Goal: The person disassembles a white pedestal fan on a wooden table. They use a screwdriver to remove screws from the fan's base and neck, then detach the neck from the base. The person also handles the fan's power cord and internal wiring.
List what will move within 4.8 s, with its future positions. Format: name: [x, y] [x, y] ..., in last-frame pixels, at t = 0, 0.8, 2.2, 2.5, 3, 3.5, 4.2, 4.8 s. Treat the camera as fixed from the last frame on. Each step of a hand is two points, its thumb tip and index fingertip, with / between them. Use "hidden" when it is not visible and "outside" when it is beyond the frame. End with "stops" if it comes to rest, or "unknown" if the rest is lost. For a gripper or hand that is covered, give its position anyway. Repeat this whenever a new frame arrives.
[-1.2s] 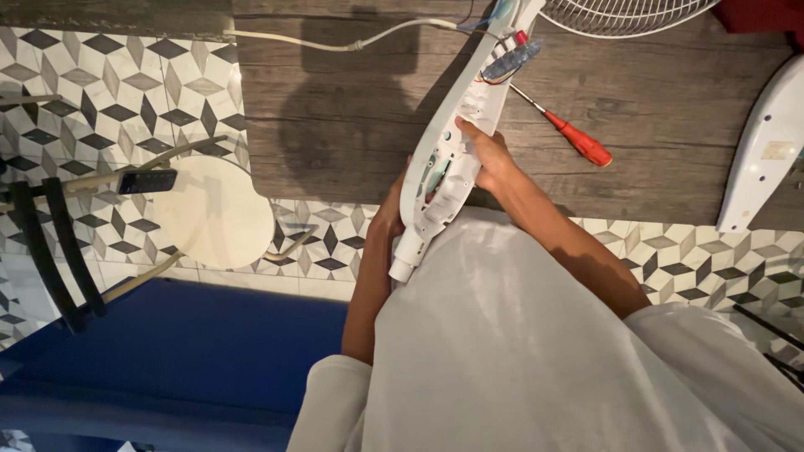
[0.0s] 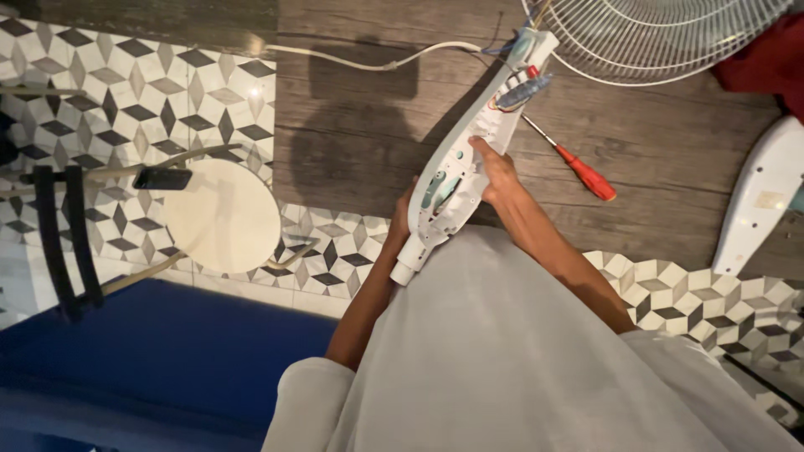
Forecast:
white fan neck housing: [467, 153] [472, 149] [451, 140] [452, 138] [451, 139] [453, 139] [458, 141] [458, 145]
red-handled screwdriver: [567, 154] [567, 154] [474, 228] stops
left hand: [416, 181]/[440, 185] [419, 177]/[445, 175] [405, 161]/[404, 155] [408, 157]/[405, 148] [425, 163]/[412, 155] [427, 163]/[411, 151] [429, 161]/[409, 146] [427, 166]/[415, 153]
right hand: [470, 141]/[468, 139] [515, 138]/[506, 147] [450, 212]/[434, 181] [452, 209]/[433, 177] [455, 210]/[437, 179] stops

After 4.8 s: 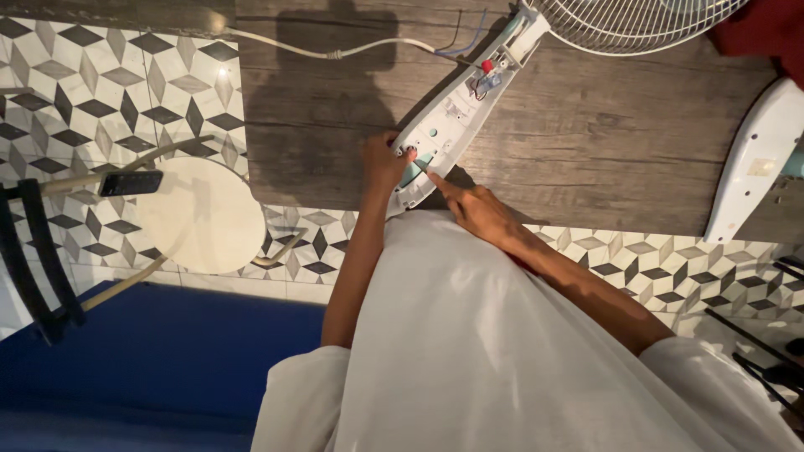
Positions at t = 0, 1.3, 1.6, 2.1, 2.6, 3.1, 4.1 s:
white fan neck housing: [446, 127] [456, 136] stops
red-handled screwdriver: [470, 216] [472, 215] [475, 218] [482, 218] [484, 220] [483, 220] [542, 202]
left hand: [415, 151]/[402, 138] [400, 157]/[406, 145] [400, 165]/[404, 144] [398, 157]/[404, 139] [401, 159]/[406, 139] [402, 158]/[407, 143] [417, 159]/[409, 145]
right hand: [450, 201]/[431, 167] [455, 206]/[436, 172] [457, 207]/[438, 172] [469, 211]/[450, 176] [466, 206]/[447, 174] [468, 209]/[445, 173] [530, 197]/[519, 165]

